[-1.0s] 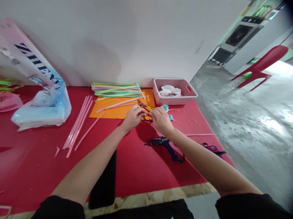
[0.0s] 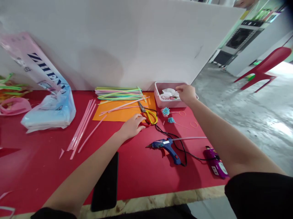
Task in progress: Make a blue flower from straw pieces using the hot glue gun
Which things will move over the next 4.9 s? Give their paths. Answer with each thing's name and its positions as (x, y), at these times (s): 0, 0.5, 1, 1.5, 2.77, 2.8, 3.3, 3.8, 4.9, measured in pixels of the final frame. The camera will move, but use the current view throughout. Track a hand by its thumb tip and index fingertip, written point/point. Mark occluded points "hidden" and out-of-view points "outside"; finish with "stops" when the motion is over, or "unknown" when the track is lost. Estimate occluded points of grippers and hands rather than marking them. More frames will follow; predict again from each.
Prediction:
blue hot glue gun: (167, 145) (167, 145) (167, 144) (180, 134) stops
left hand: (144, 127)/(147, 120) (135, 134)/(137, 134) (127, 131)/(131, 132) (127, 132)/(130, 131) (118, 165)/(122, 152) (117, 165)/(121, 153) (123, 148)/(126, 139) (126, 121)/(127, 120) (131, 110)/(130, 106)
right hand: (174, 88)/(176, 84) (174, 126)/(168, 124) (181, 133)/(176, 137) (190, 123)/(183, 127) (144, 149)/(144, 149) (144, 150)/(144, 149) (146, 142)/(150, 142) (177, 97)/(175, 102) unknown

